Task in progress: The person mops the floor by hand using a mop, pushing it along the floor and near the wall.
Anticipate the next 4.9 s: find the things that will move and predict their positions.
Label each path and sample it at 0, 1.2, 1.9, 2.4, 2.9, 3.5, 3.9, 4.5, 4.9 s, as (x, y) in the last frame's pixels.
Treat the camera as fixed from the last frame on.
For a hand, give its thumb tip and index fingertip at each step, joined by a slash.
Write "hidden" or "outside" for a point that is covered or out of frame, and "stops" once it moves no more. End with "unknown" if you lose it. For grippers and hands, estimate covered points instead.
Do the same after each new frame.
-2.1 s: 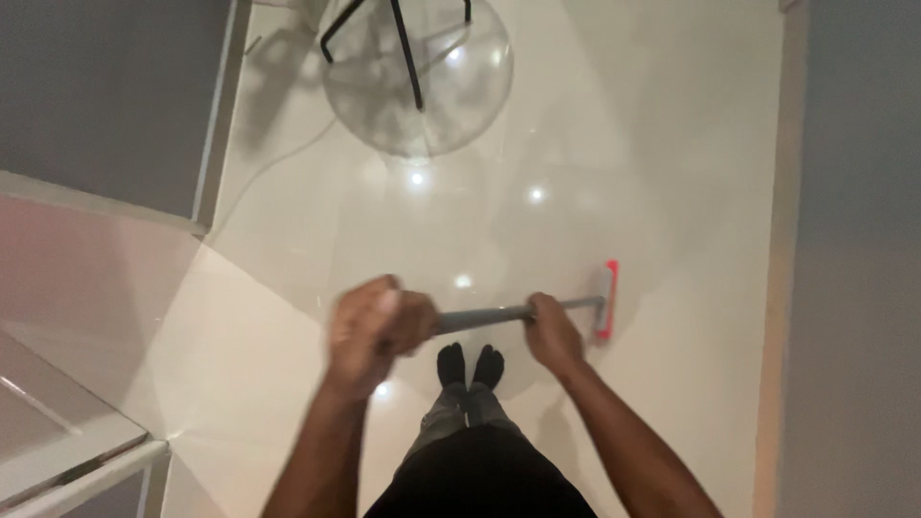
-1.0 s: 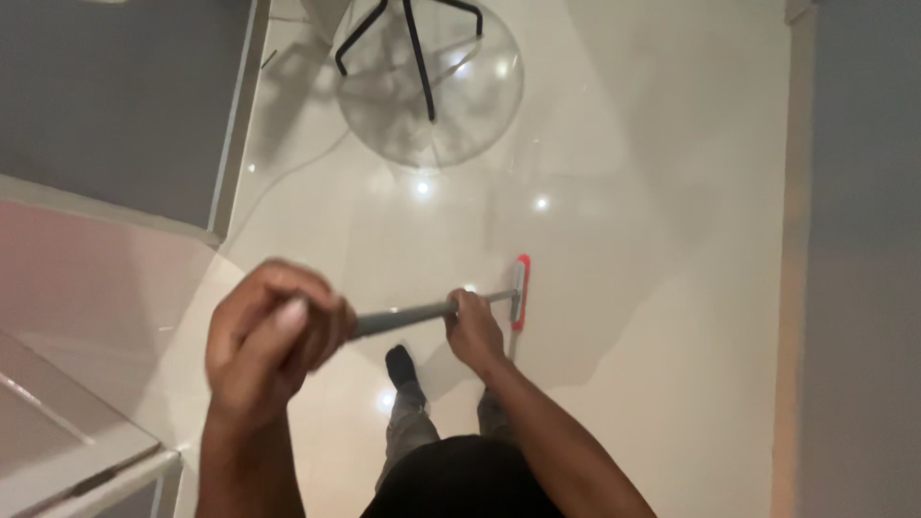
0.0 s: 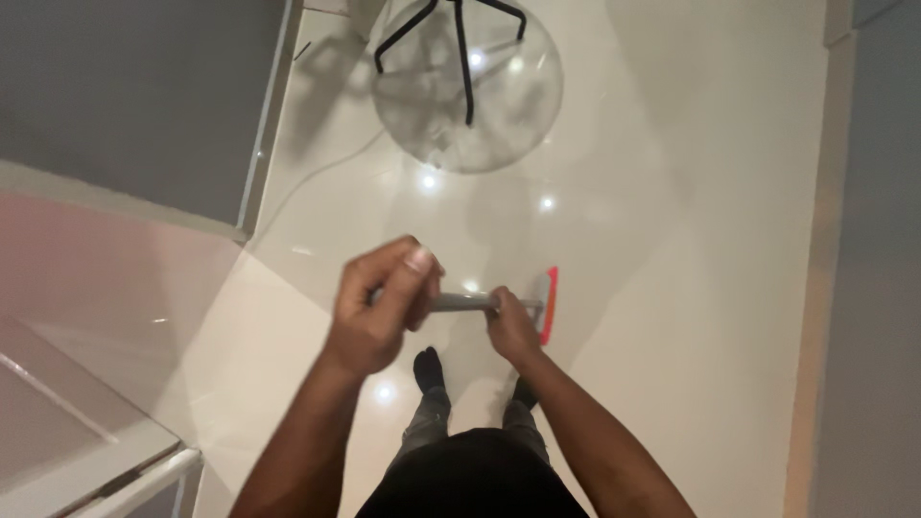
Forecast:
mop with gray handle and red head: (481, 302) (478, 307) (522, 320) (478, 309) (416, 321) (500, 311) (399, 292) (426, 300) (388, 298)
left hand: (419, 254)/(427, 296) (394, 266)/(403, 306) (397, 287)/(402, 323) (313, 267)/(355, 312) (82, 333)/(163, 378) (398, 274)/(411, 323) (238, 254)/(260, 316) (252, 265)/(271, 317) (221, 256)/(236, 310)
right hand: (485, 306)/(493, 300) (485, 309)/(490, 301) (525, 323)/(529, 314) (479, 313)/(486, 307) (422, 324)/(425, 315) (510, 314)/(514, 301) (419, 292)/(424, 286) (456, 308)/(460, 299) (420, 302)/(424, 293)

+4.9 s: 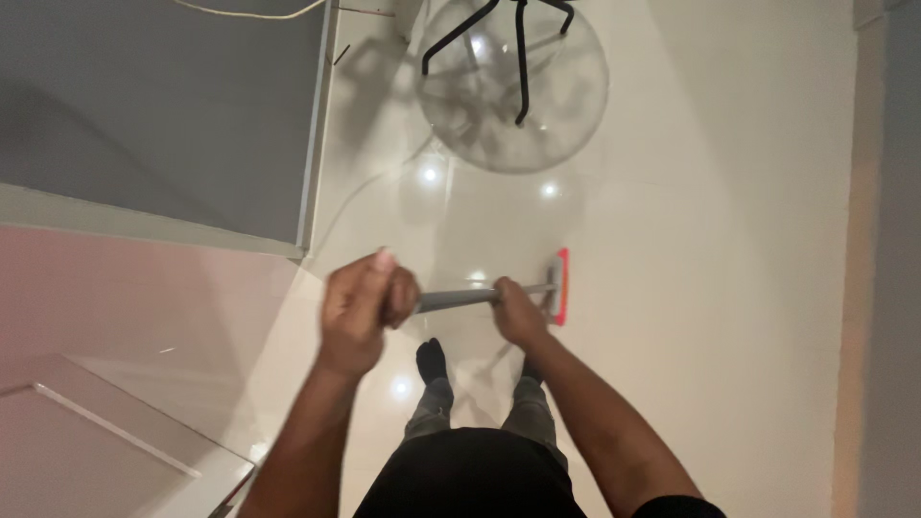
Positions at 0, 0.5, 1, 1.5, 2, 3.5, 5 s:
mop with gray handle and red head: (485, 295) (408, 307) (505, 300) (371, 308) (424, 310) (405, 302) (279, 299)
left hand: (376, 258)/(387, 311) (143, 304)/(198, 370) (397, 263)/(405, 312) (103, 271)/(163, 319) (241, 273)/(271, 305) (274, 253)/(282, 283) (26, 262)/(55, 300)
right hand: (492, 299)/(495, 290) (421, 306)/(423, 299) (513, 300)/(519, 295) (395, 306)/(401, 299) (450, 307)/(457, 302) (445, 302)/(451, 297) (344, 297)/(351, 289)

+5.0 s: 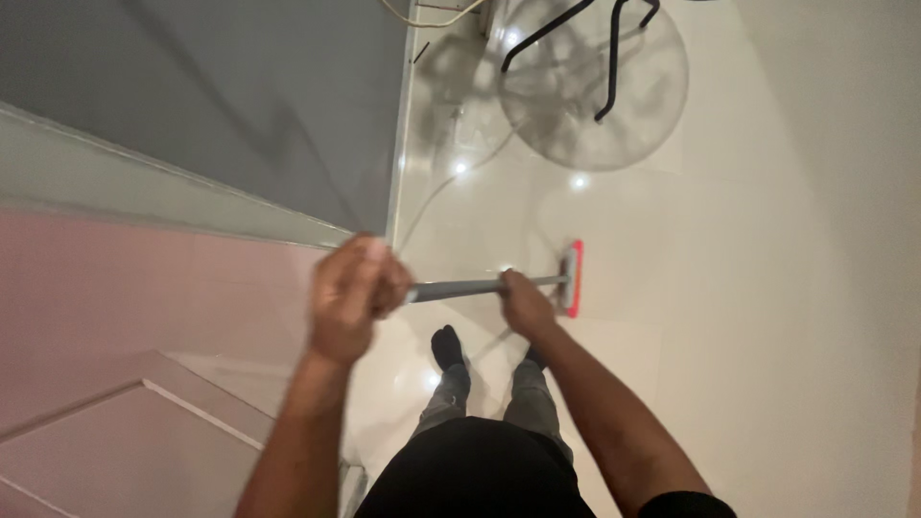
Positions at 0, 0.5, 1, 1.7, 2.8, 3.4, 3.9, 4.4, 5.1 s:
mop with gray handle and red head: (492, 286) (410, 300) (534, 288) (380, 291) hidden (437, 274) (527, 264) (551, 249) (651, 279)
left hand: (374, 249)/(388, 286) (117, 291)/(184, 323) (446, 237)/(460, 270) (104, 295)/(180, 335) (190, 264)/(230, 272) (374, 246)/(382, 243) (499, 276)/(491, 249) (517, 253)/(509, 251) (606, 284)/(601, 274)
right hand: (498, 287)/(502, 279) (420, 305)/(424, 297) (536, 294)/(540, 286) (404, 294)/(407, 285) (373, 294)/(378, 290) (455, 255)/(456, 253) (681, 251)/(634, 246) (759, 206)/(748, 237) (916, 281)/(896, 318)

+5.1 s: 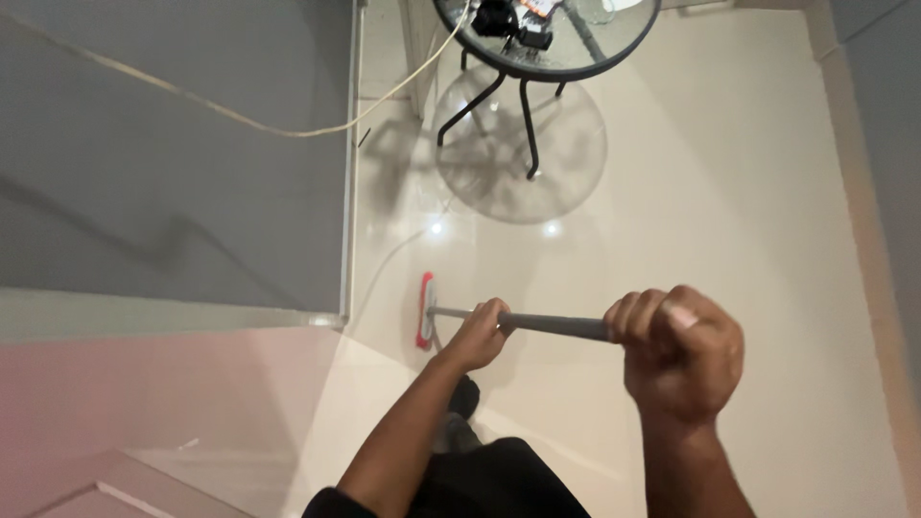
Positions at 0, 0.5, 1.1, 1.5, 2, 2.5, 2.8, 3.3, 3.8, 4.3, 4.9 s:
mop with gray handle and red head: (515, 321) (490, 277) (542, 297) (447, 293) (485, 284) (537, 287) (469, 301) (544, 288) (559, 297) (508, 314) (574, 314)
left hand: (511, 323)/(505, 314) (471, 288)/(463, 284) (527, 304)/(520, 294) (438, 298)/(431, 291) (473, 294)/(466, 289) (520, 298)/(512, 294) (447, 310)/(441, 305) (518, 298)/(513, 292) (535, 308)/(527, 304) (487, 319)/(482, 314) (557, 322)/(547, 318)
right hand: (680, 310)/(675, 349) (634, 223)/(628, 254) (723, 275)/(713, 324) (600, 260)/(596, 299) (620, 232)/(618, 272) (749, 236)/(744, 283) (611, 272)/(602, 303) (706, 241)/(704, 281) (784, 241)/(773, 287) (664, 289)/(661, 327) (816, 273)/(803, 322)

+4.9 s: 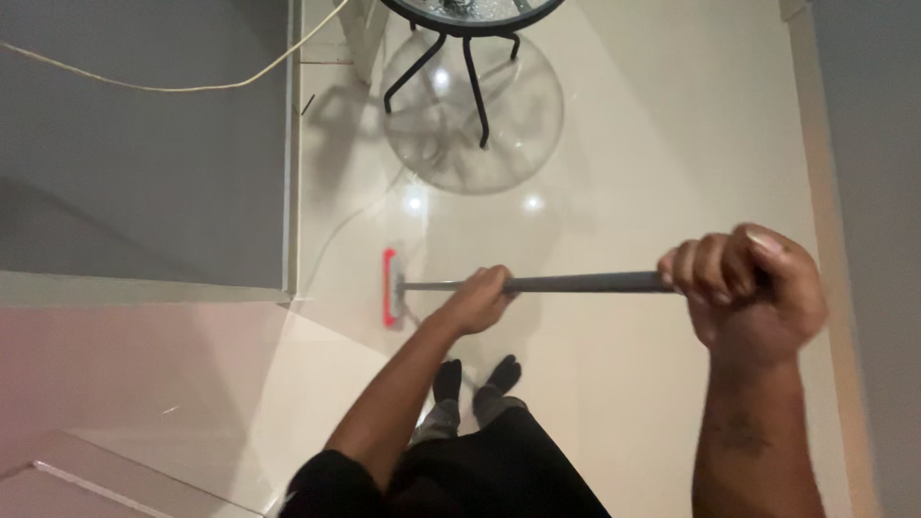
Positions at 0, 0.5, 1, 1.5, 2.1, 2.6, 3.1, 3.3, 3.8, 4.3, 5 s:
mop with gray handle and red head: (520, 285) (436, 281) (556, 263) (595, 272) (604, 270) (644, 270) (536, 279) (582, 281) (702, 263) (616, 275) (745, 266)
left hand: (517, 292)/(508, 288) (425, 287)/(417, 283) (528, 270)/(522, 267) (560, 281)/(548, 277) (563, 275)/(561, 264) (608, 279)/(601, 274) (495, 283)/(489, 278) (541, 286)/(534, 279) (649, 269)/(639, 264) (561, 282)/(557, 278) (673, 272)/(666, 268)
right hand: (762, 237)/(746, 293) (566, 225)/(555, 256) (757, 195)/(747, 236) (845, 195)/(831, 230) (834, 224)/(816, 258) outside (695, 244)/(685, 276) (774, 237)/(759, 273) outside (833, 232)/(825, 254) outside

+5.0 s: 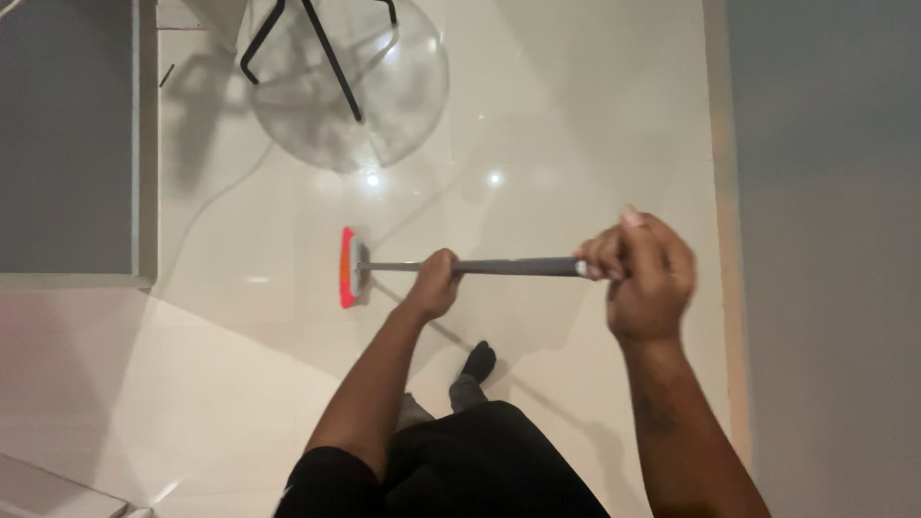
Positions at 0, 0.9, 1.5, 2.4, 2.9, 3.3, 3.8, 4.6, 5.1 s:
mop with gray handle and red head: (468, 266) (434, 263) (558, 257) (491, 261) (577, 260) (487, 257) (524, 248) (491, 264) (534, 266)
left hand: (461, 270)/(454, 266) (424, 270)/(420, 260) (538, 262)/(532, 260) (476, 272)/(470, 265) (552, 269)/(542, 265) (461, 270)/(451, 265) (499, 256)/(492, 250) (464, 270)/(461, 266) (509, 269)/(502, 263)
right hand: (629, 216)/(616, 256) (576, 215)/(562, 250) (830, 204)/(807, 252) (669, 220)/(651, 256) (871, 192)/(842, 253) (654, 189)/(641, 205) (686, 202)/(694, 239) (659, 237)/(653, 259) (704, 248)/(701, 281)

